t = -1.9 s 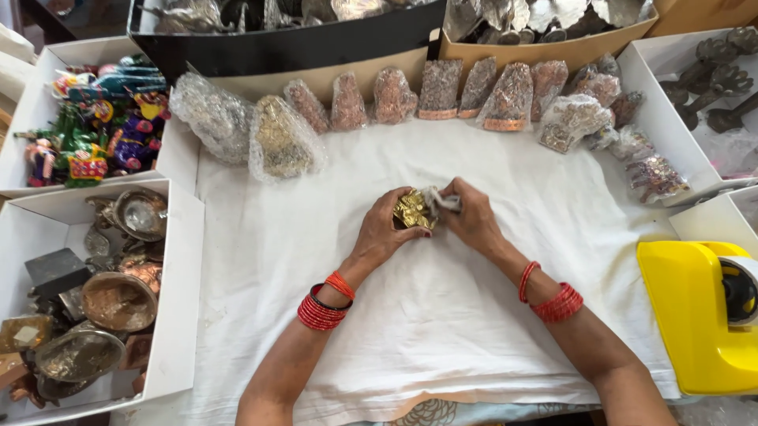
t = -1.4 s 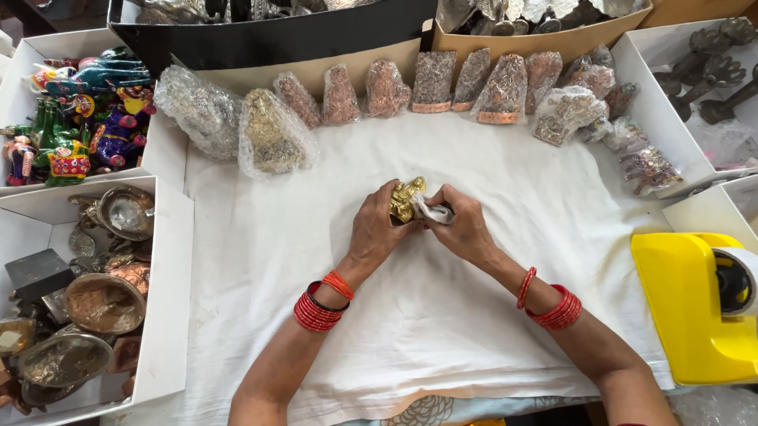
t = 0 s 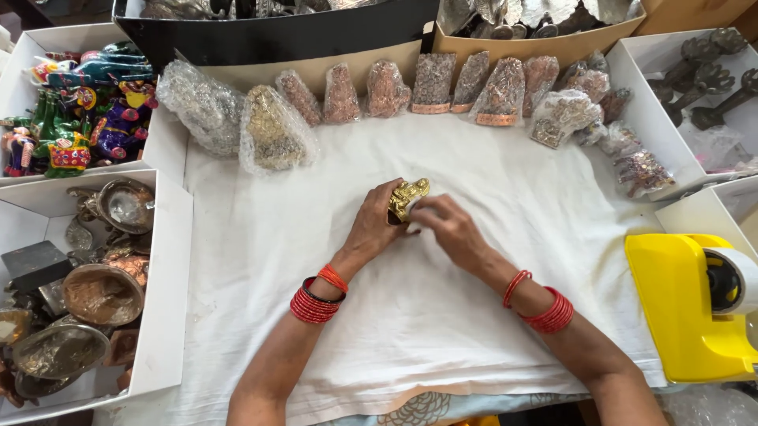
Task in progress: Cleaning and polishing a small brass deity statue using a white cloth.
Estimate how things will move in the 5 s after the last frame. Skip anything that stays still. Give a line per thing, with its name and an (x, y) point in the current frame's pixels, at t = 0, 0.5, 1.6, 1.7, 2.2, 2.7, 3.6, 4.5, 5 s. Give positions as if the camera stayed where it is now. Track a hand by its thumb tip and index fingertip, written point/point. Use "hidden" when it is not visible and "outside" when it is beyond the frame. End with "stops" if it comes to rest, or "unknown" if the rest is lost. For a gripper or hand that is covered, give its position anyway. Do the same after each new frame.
small white polishing cloth: (416, 215) (411, 209) (416, 209) (410, 218) (419, 207) (424, 212) (417, 209) (423, 198) (422, 203)
left hand: (417, 229)/(400, 179) (409, 220)/(397, 177) (420, 229)/(396, 180) (410, 230)/(396, 178) (422, 229)/(397, 180) (420, 226)/(398, 180) (416, 228)/(387, 187) (419, 216)/(404, 184) (415, 211)/(408, 182)
right hand: (426, 218)/(414, 214) (430, 224)/(409, 216) (424, 213)/(412, 200) (421, 217)/(409, 209) (422, 213)/(412, 204) (434, 213)/(422, 200) (428, 218)/(414, 208) (443, 206)/(436, 187) (434, 213)/(422, 201)

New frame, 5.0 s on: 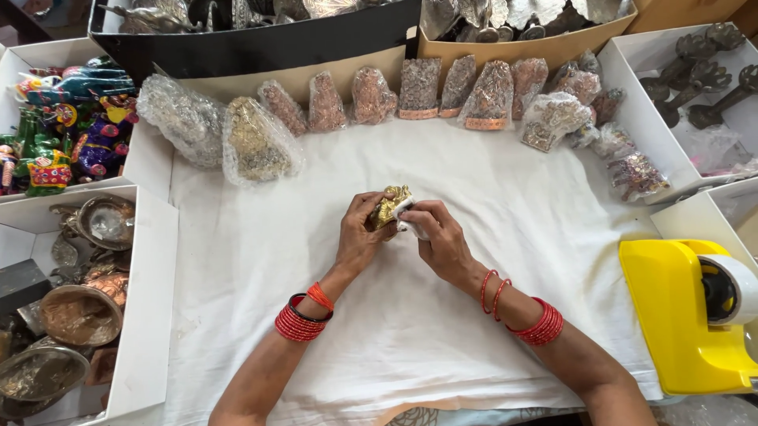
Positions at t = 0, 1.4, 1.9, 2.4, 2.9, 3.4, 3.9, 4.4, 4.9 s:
small brass deity statue: (388, 205) (381, 202) (387, 199) (388, 201) (394, 209) (394, 214) (389, 208) (414, 225) (387, 207)
small white polishing cloth: (406, 217) (406, 222) (404, 224) (404, 223) (421, 208) (412, 203) (412, 211) (436, 202) (411, 226)
left hand: (401, 224)/(394, 194) (392, 219)/(379, 186) (395, 221)/(383, 187) (394, 225)/(387, 188) (403, 230)/(395, 191) (404, 233)/(398, 196) (405, 226)/(394, 193) (415, 242)/(413, 206) (374, 198)/(390, 194)
right hand: (419, 225)/(406, 215) (417, 231)/(404, 210) (414, 235)/(399, 210) (412, 232)/(399, 206) (429, 214)/(414, 194) (435, 219)/(409, 203) (428, 221)/(407, 204) (431, 205)/(423, 193) (412, 231)/(410, 210)

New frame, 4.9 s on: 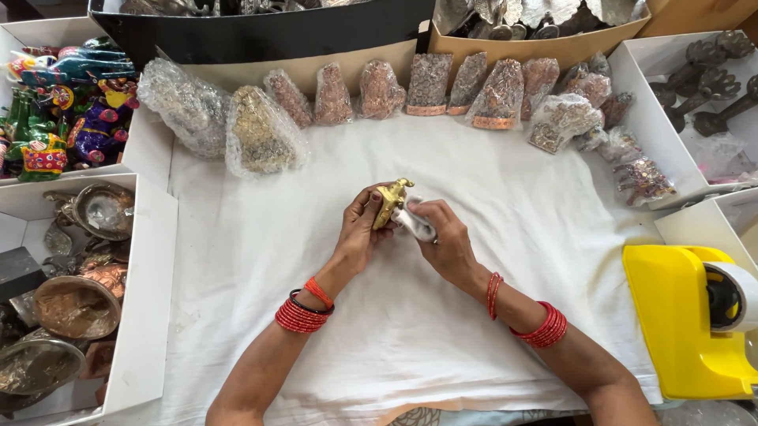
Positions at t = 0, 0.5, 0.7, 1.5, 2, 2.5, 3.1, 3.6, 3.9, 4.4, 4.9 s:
small brass deity statue: (390, 201) (397, 207) (397, 207) (398, 206) (405, 199) (402, 198) (397, 202) (395, 201) (401, 197) (396, 201) (406, 203)
small white polishing cloth: (415, 221) (419, 213) (417, 211) (419, 208) (407, 219) (399, 224) (406, 219) (401, 220) (396, 226) (403, 219) (411, 217)
left hand: (377, 192)/(393, 188) (387, 203)/(400, 192) (386, 202)/(400, 193) (385, 202)/(401, 201) (387, 198)/(404, 204) (381, 201)/(396, 204) (379, 199)/(397, 204) (376, 199)/(396, 199) (380, 200)/(394, 204) (376, 199)/(394, 202) (389, 203)/(407, 203)
right hand: (414, 225)/(414, 205) (429, 216)/(419, 198) (433, 223)/(414, 207) (427, 217)/(415, 194) (414, 231)/(401, 207) (405, 234)/(396, 212) (409, 227)/(409, 205) (406, 229)/(401, 207) (405, 235)/(399, 215) (412, 227)/(404, 202) (412, 224)/(408, 201)

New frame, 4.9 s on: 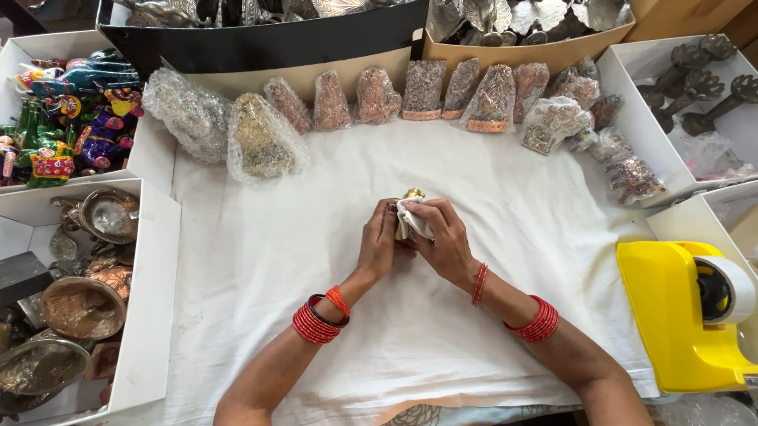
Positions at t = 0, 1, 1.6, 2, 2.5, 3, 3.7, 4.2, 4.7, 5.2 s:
small brass deity statue: (406, 206) (397, 209) (396, 207) (395, 206) (390, 202) (389, 201) (397, 207) (387, 200) (388, 200) (398, 206)
small white polishing cloth: (411, 219) (424, 214) (413, 220) (415, 215) (407, 218) (406, 219) (425, 210) (405, 221) (406, 219) (418, 214)
left hand: (390, 205)/(407, 206) (378, 203)/(396, 202) (378, 203)/(393, 202) (378, 204)/(394, 203) (370, 201)/(387, 201) (369, 202)/(384, 198) (378, 204)/(394, 199) (365, 201)/(379, 196) (368, 201)/(382, 197) (383, 204)/(394, 200)
right hand: (413, 226)/(408, 203) (423, 218)/(419, 199) (412, 223)/(412, 206) (411, 227)/(413, 205) (406, 227)/(404, 212) (407, 226)/(407, 212) (431, 211)/(423, 191) (410, 228)/(406, 209) (414, 221)/(410, 206) (429, 219)/(419, 199)

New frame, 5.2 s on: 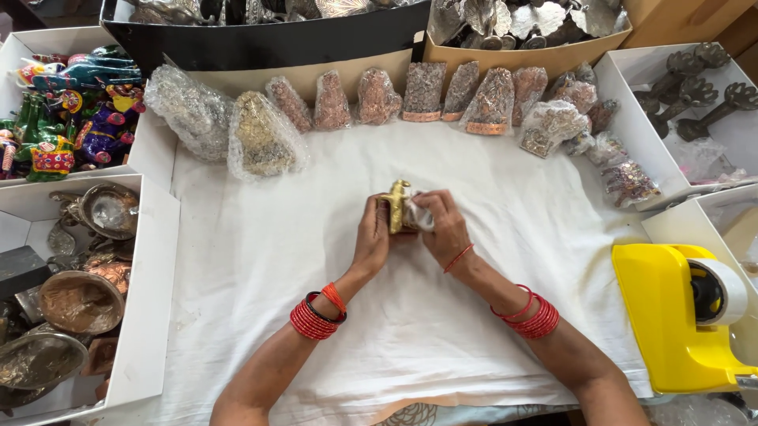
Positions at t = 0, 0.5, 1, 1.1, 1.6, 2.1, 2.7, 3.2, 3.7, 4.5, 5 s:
small brass deity statue: (398, 206) (406, 211) (401, 209) (401, 208) (403, 207) (397, 204) (388, 199) stops
small white polishing cloth: (418, 214) (428, 209) (426, 210) (426, 211) (437, 202) (440, 199) (432, 206) (416, 205) (398, 233) (417, 226) (397, 218)
left hand: (384, 203)/(394, 200) (393, 207)/(402, 203) (385, 204)/(398, 200) (385, 204)/(399, 200) (381, 201)/(396, 197) (372, 199)/(389, 194) (381, 198)/(380, 188) (380, 200)/(376, 185) (374, 198)/(375, 189) (379, 202)/(378, 188) (379, 200)/(388, 184)
right hand: (429, 219)/(419, 199) (429, 210)/(427, 193) (431, 215)/(423, 196) (432, 214)/(426, 195) (438, 205)/(437, 189) (438, 203)/(438, 189) (425, 204)/(430, 194) (422, 208)/(421, 200) (401, 243)/(387, 225) (410, 224)/(403, 215) (413, 239)/(392, 228)

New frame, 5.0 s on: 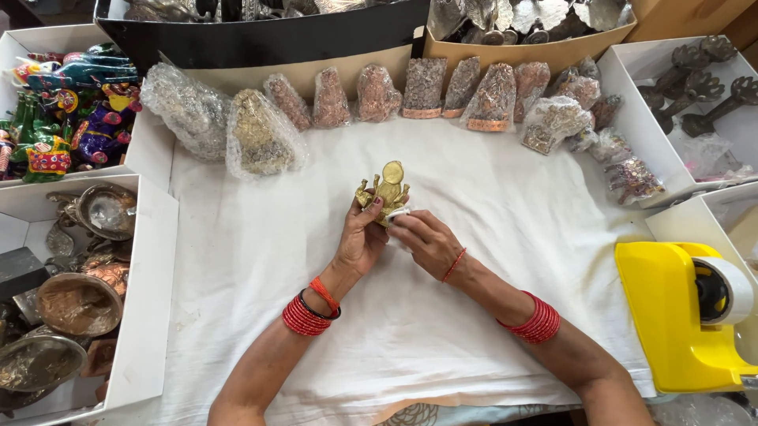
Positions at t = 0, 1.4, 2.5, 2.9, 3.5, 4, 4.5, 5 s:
small white polishing cloth: (398, 217) (408, 231) (415, 224) (424, 213) (407, 228) (399, 230) (423, 214) (423, 215)
left hand: (379, 198)/(388, 183) (384, 205)/(378, 188) (381, 202)/(375, 185) stops
right hand: (414, 237)/(392, 227) (413, 223)/(402, 215) (412, 219)/(406, 208) (413, 214)/(410, 204) (404, 230)/(395, 220) (401, 234)/(394, 221) (421, 215)/(411, 208) (417, 214)/(409, 208)

